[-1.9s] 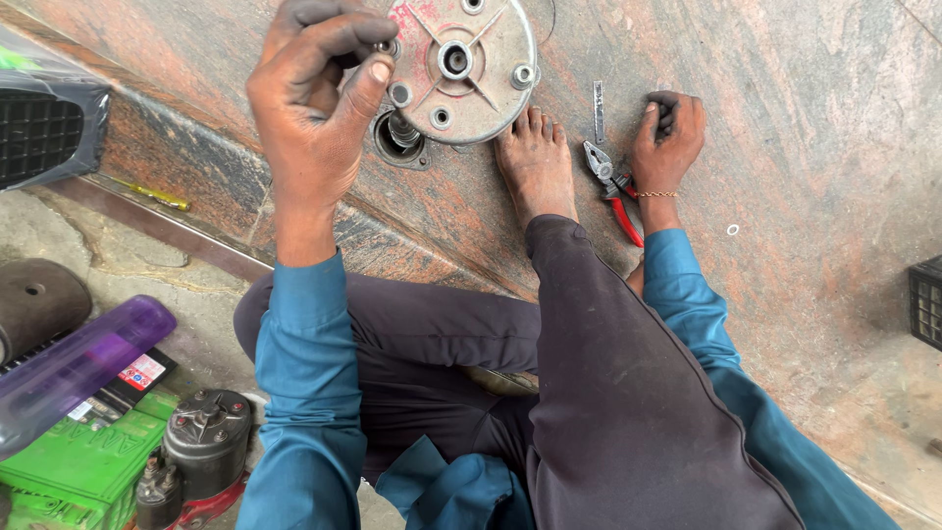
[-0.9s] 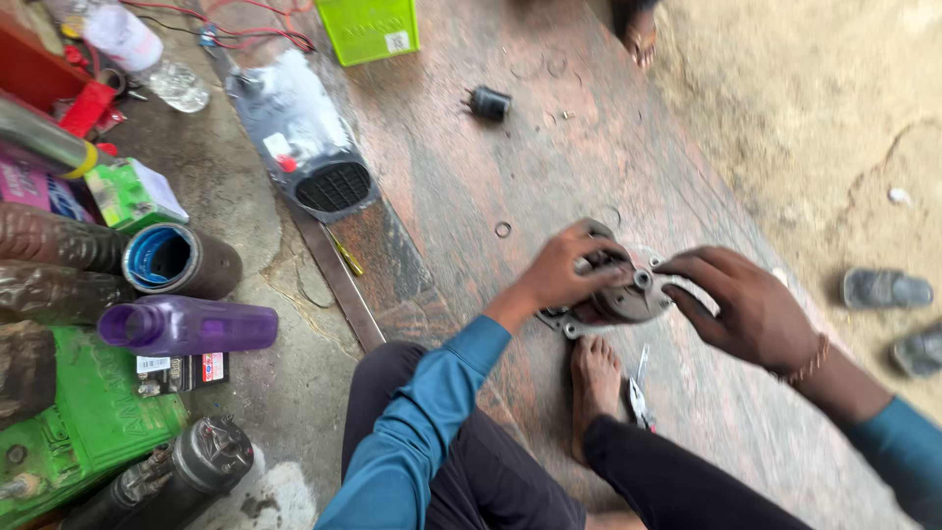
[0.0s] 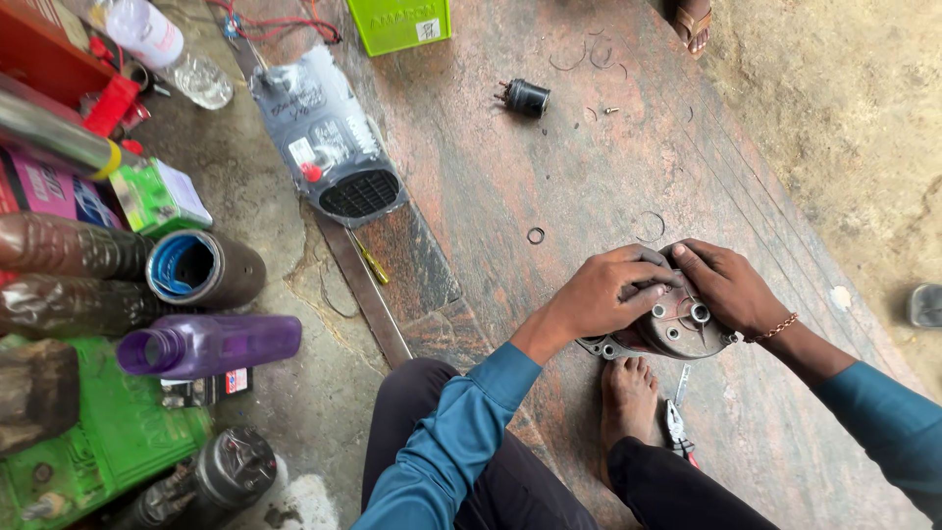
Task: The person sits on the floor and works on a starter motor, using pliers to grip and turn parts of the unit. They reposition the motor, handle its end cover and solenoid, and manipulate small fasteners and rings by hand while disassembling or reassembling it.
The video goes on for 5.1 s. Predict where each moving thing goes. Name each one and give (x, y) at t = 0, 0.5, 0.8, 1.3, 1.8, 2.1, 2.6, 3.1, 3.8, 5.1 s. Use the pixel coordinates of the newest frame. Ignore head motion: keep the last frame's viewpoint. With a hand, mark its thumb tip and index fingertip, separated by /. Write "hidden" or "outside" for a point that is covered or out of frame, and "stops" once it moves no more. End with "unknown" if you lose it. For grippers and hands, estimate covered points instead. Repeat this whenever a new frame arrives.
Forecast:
starter motor with round metal end cover: (677, 312) (682, 317) (682, 319) (682, 321) (681, 322) (684, 322) (680, 322) (678, 318) (671, 321) (656, 321)
left hand: (667, 301)/(676, 277) (671, 304)/(676, 277) (677, 303)/(671, 276) (675, 303)/(671, 276) (674, 307)/(663, 278) (672, 301)/(674, 280) (662, 294)/(670, 269) (669, 302)/(664, 271) (656, 364)/(632, 273) (632, 356)/(620, 268)
right hand: (678, 251)/(669, 263) (681, 254)/(674, 266) (679, 256)/(671, 269) (682, 255)/(673, 269) (682, 256)/(669, 269) (683, 255)/(669, 269) (682, 255)/(668, 269) (690, 263)/(686, 252) (666, 304)/(667, 286) (653, 298)/(668, 290)

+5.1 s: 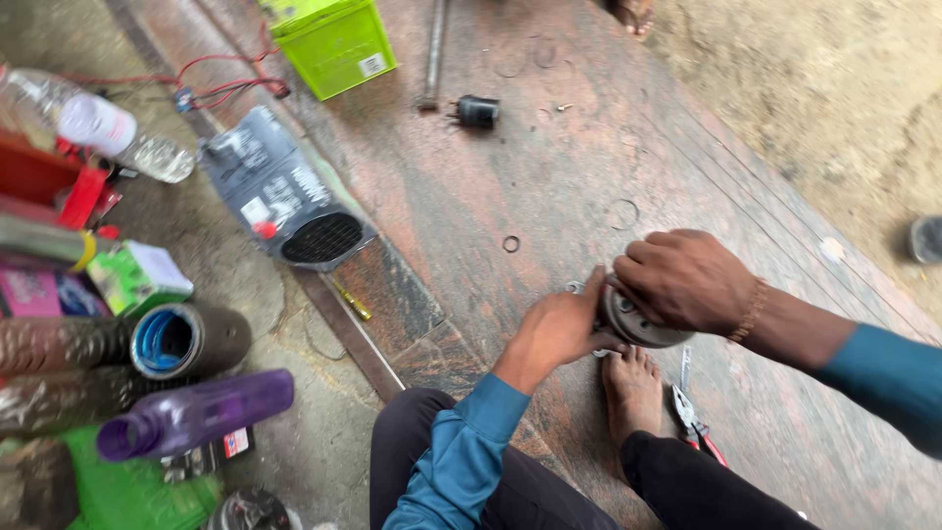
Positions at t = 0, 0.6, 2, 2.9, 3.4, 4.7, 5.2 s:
right hand: (623, 289)/(637, 278) (625, 305)/(634, 281) (633, 302)/(651, 288) (633, 285)/(649, 273) (648, 297)/(641, 275) (642, 288)/(650, 269) (625, 287)/(653, 283)

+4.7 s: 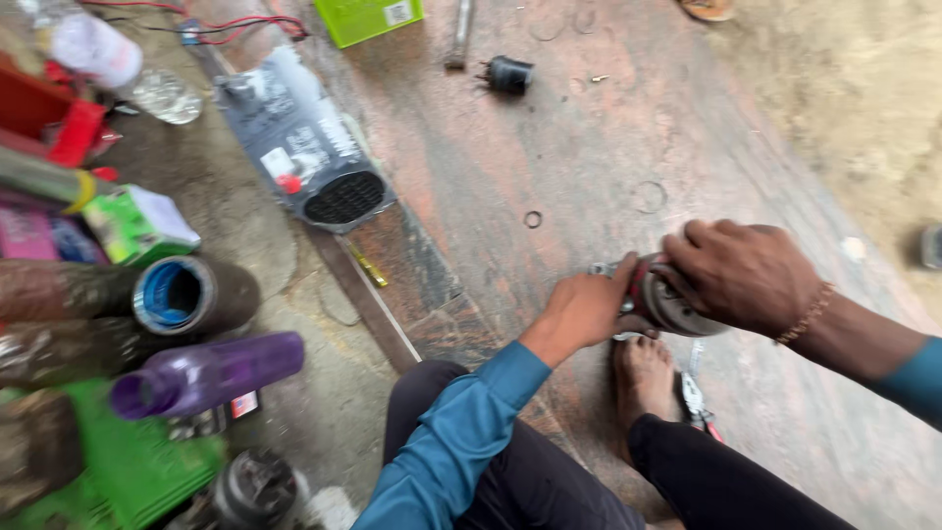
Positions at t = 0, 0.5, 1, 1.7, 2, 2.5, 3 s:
right hand: (673, 271)/(683, 252) (656, 269)/(684, 268) (678, 285)/(670, 260) (672, 282)/(680, 265) (675, 294)/(678, 266) (654, 281)/(682, 274) (663, 279)/(687, 270)

